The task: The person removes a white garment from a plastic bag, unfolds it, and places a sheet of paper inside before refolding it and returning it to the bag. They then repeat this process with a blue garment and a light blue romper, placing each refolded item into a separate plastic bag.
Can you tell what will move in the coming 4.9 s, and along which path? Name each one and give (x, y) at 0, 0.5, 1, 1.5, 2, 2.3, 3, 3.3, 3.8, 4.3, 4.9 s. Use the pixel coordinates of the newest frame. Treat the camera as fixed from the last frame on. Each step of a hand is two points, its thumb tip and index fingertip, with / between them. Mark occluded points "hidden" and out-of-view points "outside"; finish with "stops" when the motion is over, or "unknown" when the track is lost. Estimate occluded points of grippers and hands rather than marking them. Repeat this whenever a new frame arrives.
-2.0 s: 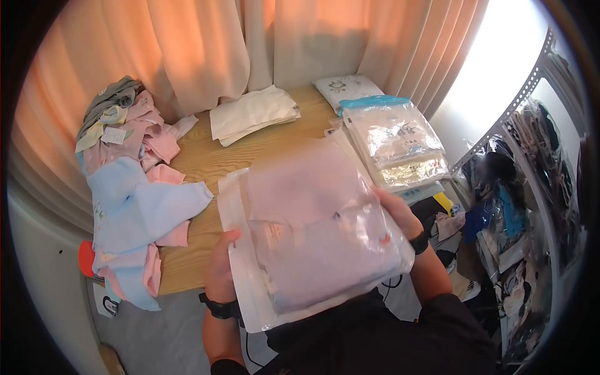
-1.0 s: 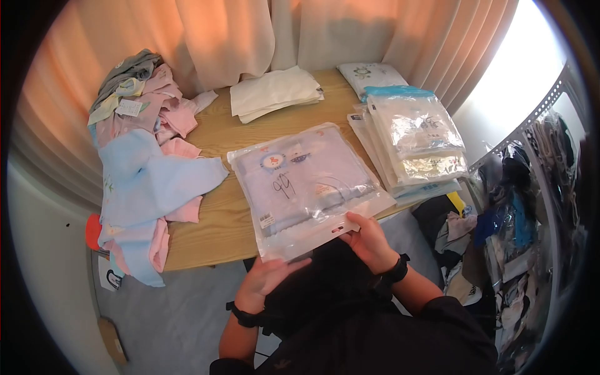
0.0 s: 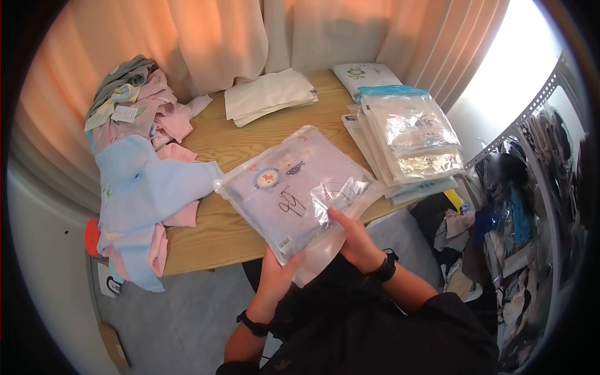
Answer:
lavender garment packed in a clear bag: (300, 195) (349, 78) (375, 78) stops
light blue baby overalls: (147, 182) (147, 182) (147, 182) (147, 182) (147, 182) (147, 182) (204, 165) (260, 186) (274, 195) (246, 209) (268, 180)
left hand: (303, 255)/(286, 230) (304, 236)/(295, 210) (291, 219)/(287, 206) (294, 221)/(290, 210) (290, 217)/(289, 210) (248, 211)/(244, 195) (280, 184)/(285, 170) (334, 246)/(332, 213) (238, 240)/(236, 219) (275, 224)/(286, 223) (231, 235)/(220, 228)
right hand: (333, 209)/(324, 205) (399, 73)/(390, 70) (386, 81)/(384, 86) (383, 71)/(381, 79) (393, 91)/(377, 84) (332, 210)/(326, 202) (323, 223)/(319, 207) (322, 218)/(312, 207) (310, 272)/(280, 260) (305, 201)/(286, 178) (337, 192)/(339, 165)

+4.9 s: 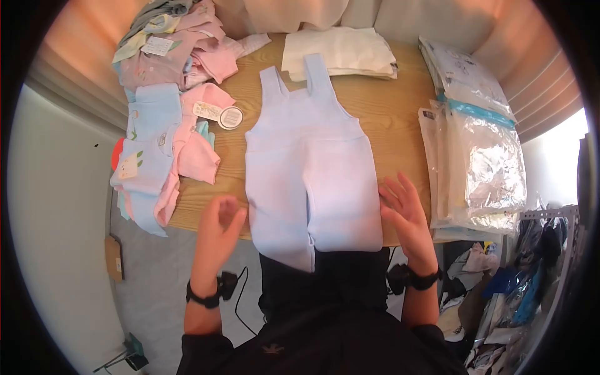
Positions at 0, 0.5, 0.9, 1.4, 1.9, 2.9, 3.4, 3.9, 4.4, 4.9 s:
light blue baby overalls: (307, 159) (309, 172) (316, 213) (308, 188) (310, 181) (313, 206) (315, 192) (315, 201) (318, 226) (325, 165)
left hand: (244, 214)/(235, 200) (277, 261)/(277, 250) (227, 269)/(255, 262) (263, 222)/(252, 198) (255, 207)/(241, 192) (246, 260)/(264, 252) (252, 165)/(236, 135) (272, 254)/(273, 233) (271, 256)/(271, 248) (276, 143)/(260, 124)
right hand: (382, 209)/(397, 173) (365, 260)/(375, 238) (405, 268)/(378, 256) (354, 216)/(369, 185) (371, 197)/(379, 182) (375, 263)/(365, 252) (378, 157)/(390, 131) (366, 252)/(362, 226) (370, 255)/(362, 244) (375, 159)/(382, 141)

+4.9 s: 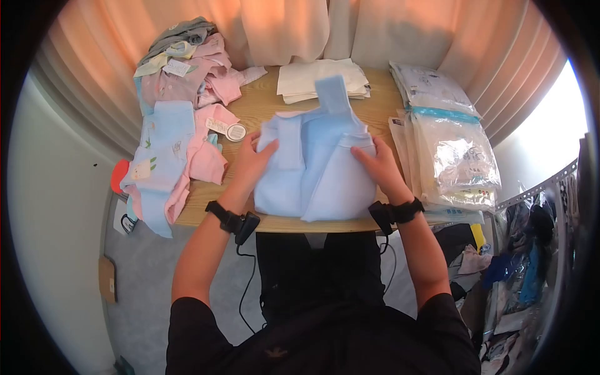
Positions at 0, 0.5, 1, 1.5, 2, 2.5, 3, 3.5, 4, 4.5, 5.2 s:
light blue long-sleeved baby top: (161, 157) (161, 157) (161, 157) (161, 157) (161, 157) (161, 157) (161, 157) (161, 157) (160, 141) (144, 203) (313, 224)
left hand: (276, 145)/(263, 133) (286, 157)/(295, 123) (295, 137)/(302, 127) (289, 186)/(292, 161) (288, 161)/(287, 158) (274, 186)/(264, 169) (233, 185)/(222, 160) (178, 182)/(168, 170) (153, 181)/(151, 168) (76, 220)/(56, 174) (227, 202)/(233, 201)
right hand: (353, 152)/(358, 142) (355, 211)/(349, 187) (363, 208)/(356, 191) (353, 165)/(356, 140) (324, 132)/(325, 121) (342, 195)/(351, 164) (355, 200)/(339, 172) (352, 204)/(353, 170) (362, 208)/(360, 189) (301, 257)/(328, 213) (400, 218)/(403, 203)

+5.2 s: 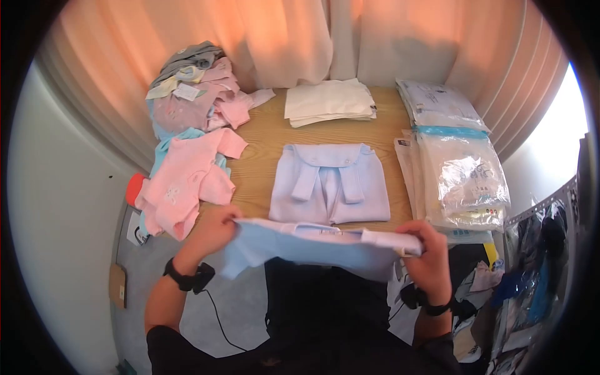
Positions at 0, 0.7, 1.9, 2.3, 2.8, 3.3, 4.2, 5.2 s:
light blue long-sleeved baby top: (314, 248) (319, 187) (304, 181) (304, 181) (313, 209) (313, 218) (320, 217) (316, 209)
white paper sheet: (329, 99) (329, 99) (317, 121) (318, 170) (327, 188) (318, 188) (311, 188) (311, 188)
left hand: (232, 225)/(238, 224) (254, 201)/(251, 188) (250, 190)/(244, 172) (253, 190)/(243, 167) (287, 206)/(297, 174) (278, 198)/(265, 173) (293, 206)/(277, 179) (291, 204)/(277, 179)
right hand: (397, 245)/(400, 230) (350, 220)/(349, 204) (354, 145)/(351, 131) (350, 217)/(351, 198) (360, 212)/(357, 204) (363, 229)/(368, 198) (405, 187)/(396, 181) (357, 172)/(358, 150)

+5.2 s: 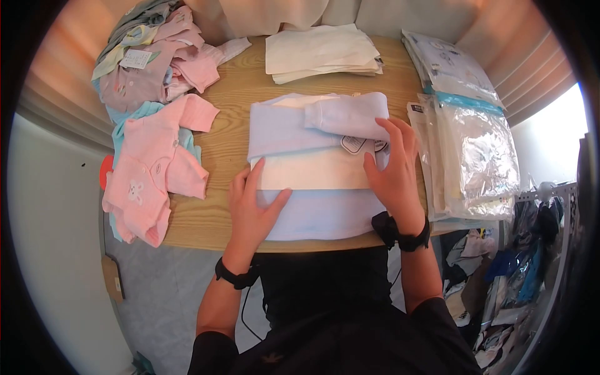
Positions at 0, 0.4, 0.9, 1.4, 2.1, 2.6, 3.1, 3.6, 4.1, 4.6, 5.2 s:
light blue long-sleeved baby top: (319, 202) (323, 202) (333, 204) (336, 201) (332, 202) (320, 198) (316, 198) (316, 197) (325, 219) (377, 176) (377, 176)
left hand: (284, 193)/(262, 162) (286, 195)/(264, 166) (369, 156)/(379, 124) (390, 117)/(381, 109) (294, 125)/(285, 101) (282, 187)/(271, 154) (277, 202)/(271, 164) (275, 253)/(271, 211) (264, 254)/(261, 240) (256, 210)/(236, 189) (231, 218)/(217, 202)
right hand: (373, 154)/(376, 124) (384, 137)/(389, 124) (394, 140)/(396, 130) (392, 143)/(395, 134) (369, 165)/(372, 143) (347, 156)/(345, 141) (334, 146)/(330, 138) (368, 229)/(370, 197) (392, 230)/(394, 219) (431, 191)/(451, 165) (473, 183)/(482, 163)

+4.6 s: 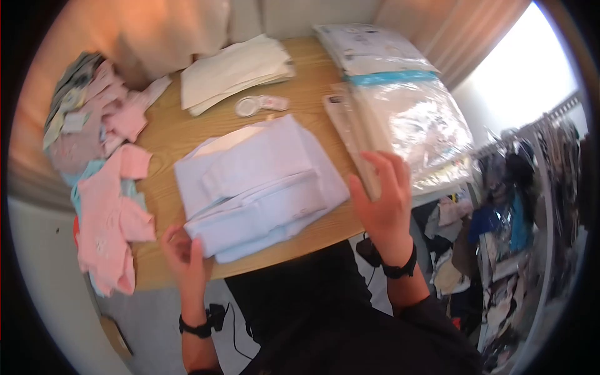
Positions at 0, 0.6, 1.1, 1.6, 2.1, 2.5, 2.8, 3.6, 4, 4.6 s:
light blue baby overalls: (325, 178) (325, 178) (325, 178) (325, 178) (325, 178) (325, 178) (325, 178) (325, 178) (325, 178) (321, 226)
clear plastic bag with blue zip top: (412, 120) (412, 120) (189, 248) (200, 230) (223, 189) (206, 203) (206, 238) (117, 279) (89, 234) (174, 164)
left hand: (198, 241)/(176, 225) (179, 253)/(164, 241) (160, 298)/(149, 258) (182, 322)/(142, 281) (194, 304)/(184, 286) (167, 283)/(161, 271) (169, 305)/(160, 293) (143, 331)/(113, 320) (136, 280)/(69, 280) (188, 227)/(136, 202)
right hand: (355, 181)/(368, 149) (409, 158)/(413, 135) (274, 317)/(262, 313) (270, 306)/(259, 312) (281, 297)/(265, 299) (290, 281)/(282, 273) (280, 292)/(292, 232) (258, 309)/(243, 256) (258, 187)/(233, 137) (286, 185)/(281, 136)

